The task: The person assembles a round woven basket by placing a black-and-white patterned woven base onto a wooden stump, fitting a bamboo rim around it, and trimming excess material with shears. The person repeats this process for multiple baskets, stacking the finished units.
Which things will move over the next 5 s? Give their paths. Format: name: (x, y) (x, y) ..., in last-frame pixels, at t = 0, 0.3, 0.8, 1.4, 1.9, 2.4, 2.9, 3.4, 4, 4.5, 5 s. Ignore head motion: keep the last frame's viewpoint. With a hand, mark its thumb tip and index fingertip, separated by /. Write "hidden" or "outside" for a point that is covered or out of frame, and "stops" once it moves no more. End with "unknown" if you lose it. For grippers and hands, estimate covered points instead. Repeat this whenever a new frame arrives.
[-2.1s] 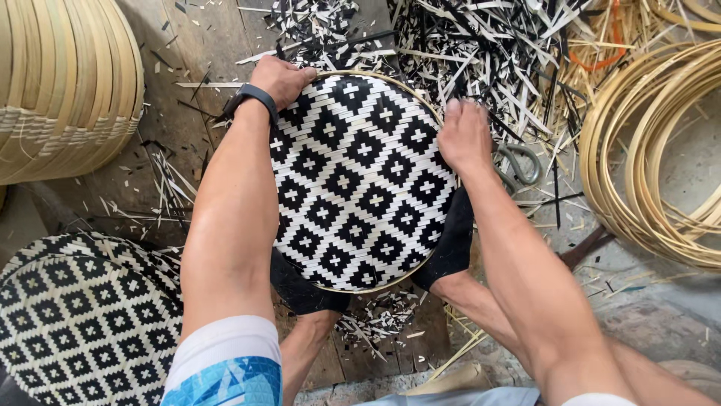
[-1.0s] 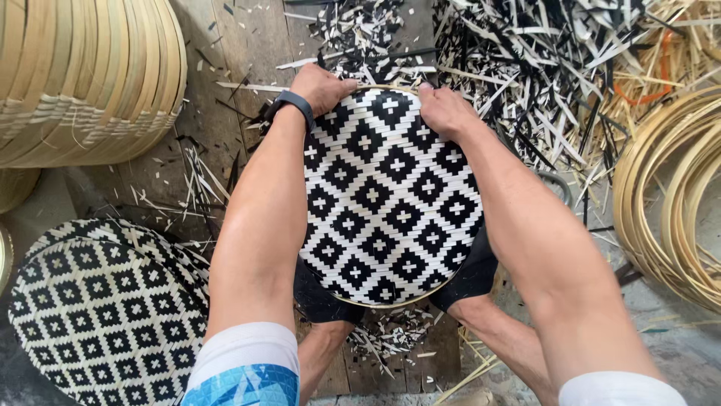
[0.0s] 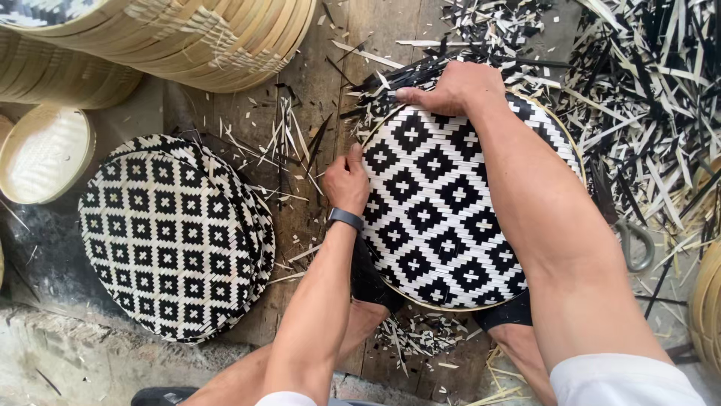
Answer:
black-and-white woven basket with bamboo rim: (467, 197) (472, 198) (475, 194) (447, 189) (467, 203) (461, 197) (479, 269) (445, 280) (459, 240) (468, 246) (459, 236)
round wooden stump mold: hidden hidden hidden hidden hidden hidden (486, 228) (444, 269) (458, 233) (464, 240) (456, 230)
large gray-handled shears: (625, 233) (625, 233) (625, 233) (625, 233) (625, 233) (625, 233) (625, 233) (625, 233) (625, 233) (625, 233) (611, 225)
left hand: (357, 144)/(355, 167) (354, 148)/(352, 165) (351, 171)/(354, 194) (333, 172)/(328, 172) (341, 176)/(334, 176) (336, 153)/(348, 163) (299, 165)/(346, 164) (332, 195)/(344, 197) (440, 241)/(370, 226) (434, 240)/(372, 215) (428, 238)/(396, 189)
right hand: (398, 98)/(453, 104) (367, 119)/(393, 114) (365, 135)/(418, 122) (544, 202)/(563, 178) (630, 289)/(635, 276) (615, 184)/(578, 186) outside/(689, 243) (609, 257)/(580, 247) (465, 227)/(473, 176) (477, 238)/(493, 194) (616, 265)/(647, 250)

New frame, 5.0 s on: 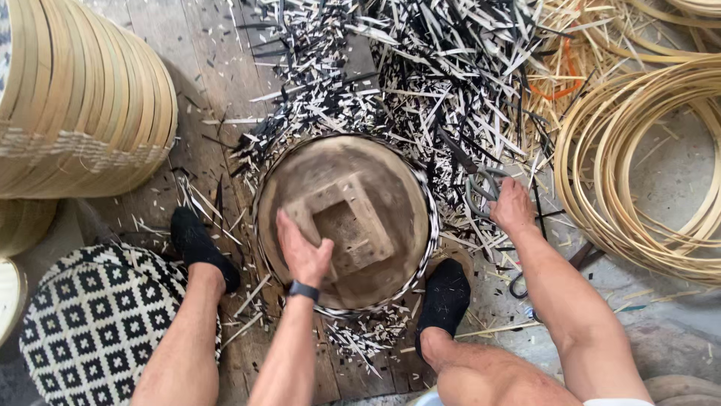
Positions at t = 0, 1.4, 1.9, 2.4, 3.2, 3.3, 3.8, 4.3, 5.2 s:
large gray-handled shears: (475, 176) (442, 198) (437, 184) (437, 183) (438, 177) (422, 175) (408, 157) (410, 170) (422, 166)
left hand: (325, 239)/(279, 209) (332, 240)/(277, 239) (330, 242)/(277, 235) (323, 245)/(275, 224) (317, 244)/(277, 213) (318, 244)/(276, 213) (318, 247)/(277, 213) (316, 243)/(288, 200) (317, 243)/(287, 200)
right hand: (492, 204)/(505, 183) (446, 212)/(466, 200) (439, 188)/(458, 180) (445, 190)/(458, 179) (439, 189)/(460, 170) (432, 183)/(448, 165) (420, 165)/(430, 149) (420, 180)/(436, 161) (431, 172)/(449, 164)

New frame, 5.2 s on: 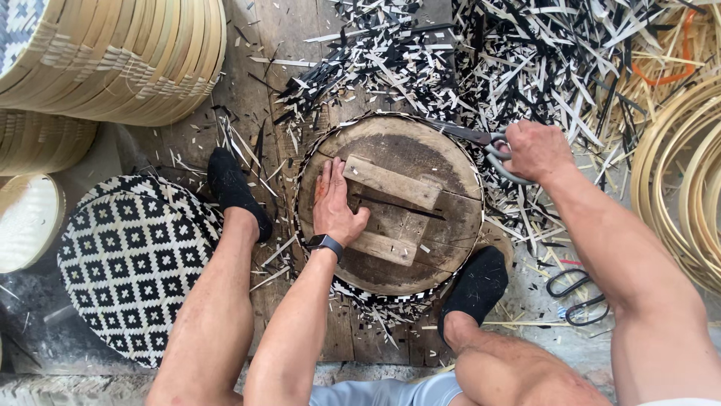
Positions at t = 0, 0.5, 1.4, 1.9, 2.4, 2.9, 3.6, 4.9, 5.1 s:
black-and-white woven basket with bamboo rim: (390, 206) (380, 203) (379, 199) (379, 203) (381, 202) (376, 207) (370, 205) (381, 198) (377, 199)
round wooden stump mold: (390, 205) (380, 203) (379, 199) (379, 203) (381, 202) (376, 207) (370, 205) (381, 199) (377, 200)
large gray-handled shears: (489, 142) (490, 148) (470, 136) (469, 148) (457, 127) (460, 143) (483, 150) (471, 138) (490, 158)
left hand: (360, 208)/(336, 159) (354, 200)/(345, 153) (359, 216)/(305, 191) (353, 213)/(309, 177) (356, 213)/(314, 173) (353, 208)/(329, 161) (353, 202)/(334, 162) (355, 214)/(313, 186) (351, 208)/(316, 172)
right hand: (495, 150)/(517, 144) (501, 159)/(516, 157) (474, 154)/(493, 138) (474, 156)/(497, 142) (465, 139)/(490, 127) (465, 155)/(492, 140) (490, 160)/(507, 154) (473, 153)/(501, 139) (495, 165)/(515, 166)

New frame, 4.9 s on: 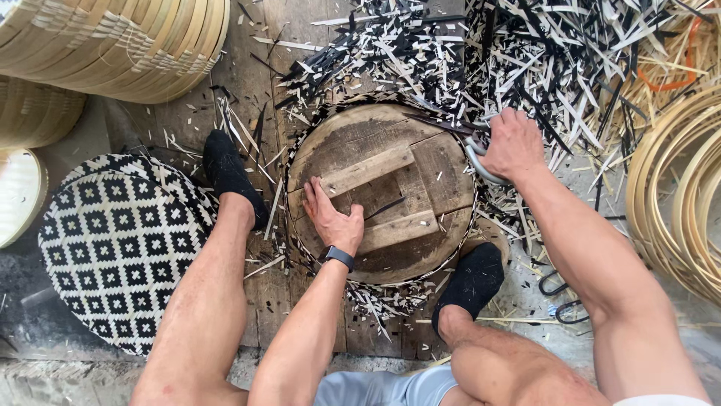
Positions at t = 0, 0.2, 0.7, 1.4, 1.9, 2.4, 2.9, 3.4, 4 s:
large gray-handled shears: (470, 135) (487, 156) (485, 156) (504, 181) (500, 185) (494, 173) (495, 167) (487, 160) (486, 157)
left hand: (353, 207)/(312, 177) (350, 201)/(316, 162) (354, 196)/(331, 154) (362, 180)/(319, 151) (359, 208)/(303, 183) (357, 208)/(305, 180) (354, 206)/(307, 167) (351, 204)/(313, 155) (352, 200)/(323, 149)
right hand: (471, 150)/(499, 138) (493, 163)/(511, 165) (493, 161)/(513, 160) (501, 186)/(519, 186) (497, 188)/(516, 188) (492, 170)/(512, 171) (495, 173)/(517, 181) (488, 167)/(509, 170) (491, 167)/(508, 164)

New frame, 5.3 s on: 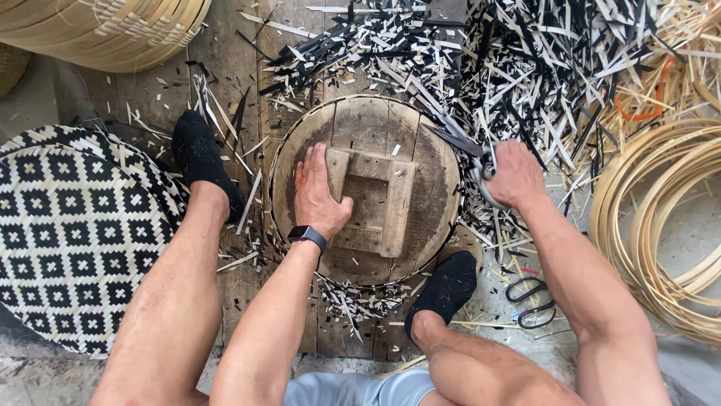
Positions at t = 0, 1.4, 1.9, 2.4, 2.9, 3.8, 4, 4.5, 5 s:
black-and-white woven basket with bamboo rim: (365, 192) (364, 200) (357, 196) (363, 191) (360, 195) (367, 186) (381, 160) (376, 160) (384, 157)
round wooden stump mold: (365, 192) (364, 200) (359, 197) (363, 191) (360, 195) (367, 186) (381, 160) (376, 160) (384, 157)
large gray-handled shears: (475, 153) (523, 167) stops
left hand: (342, 196)/(318, 141) (417, 136)/(411, 123) (443, 157)/(430, 147) (445, 143)/(432, 134) (339, 110)/(327, 98) (267, 182)/(264, 190) (280, 191)/(277, 195) (345, 257)/(344, 258) (304, 218)/(304, 217)
right hand: (477, 166)/(499, 160) (488, 207)/(508, 201) (442, 212)/(445, 212) (443, 206)/(448, 207) (441, 216)/(448, 212) (444, 216)/(451, 214) (468, 181)/(477, 172) (453, 215)/(452, 216) (443, 202)/(456, 189)

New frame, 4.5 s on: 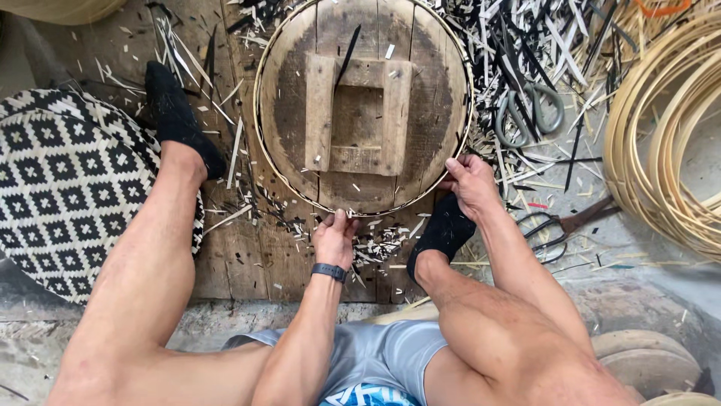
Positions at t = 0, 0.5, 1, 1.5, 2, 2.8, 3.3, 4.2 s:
black-and-white woven basket with bamboo rim: (363, 105) (366, 97) (325, 74) (429, 11) (293, 25) (343, 101) (371, 107) (368, 85)
round wooden stump mold: (363, 105) (368, 96) (364, 69) (423, 58) (476, 175) hidden hidden hidden
left hand: (339, 212)/(339, 213) (289, 174)/(292, 173) (279, 179)/(254, 162) (356, 128)/(307, 46) (59, 2)/outside (177, 62)/(207, 93) (214, 59)/(223, 104) (424, 222)/(437, 190)
right hand: (449, 159)/(448, 160) (430, 141)/(445, 125) (373, 80)/(367, 52) (422, 105)/(417, 82) (527, 174)/(481, 147) (505, 133)/(508, 123) (510, 116)/(513, 127) (587, 157)/(570, 134)

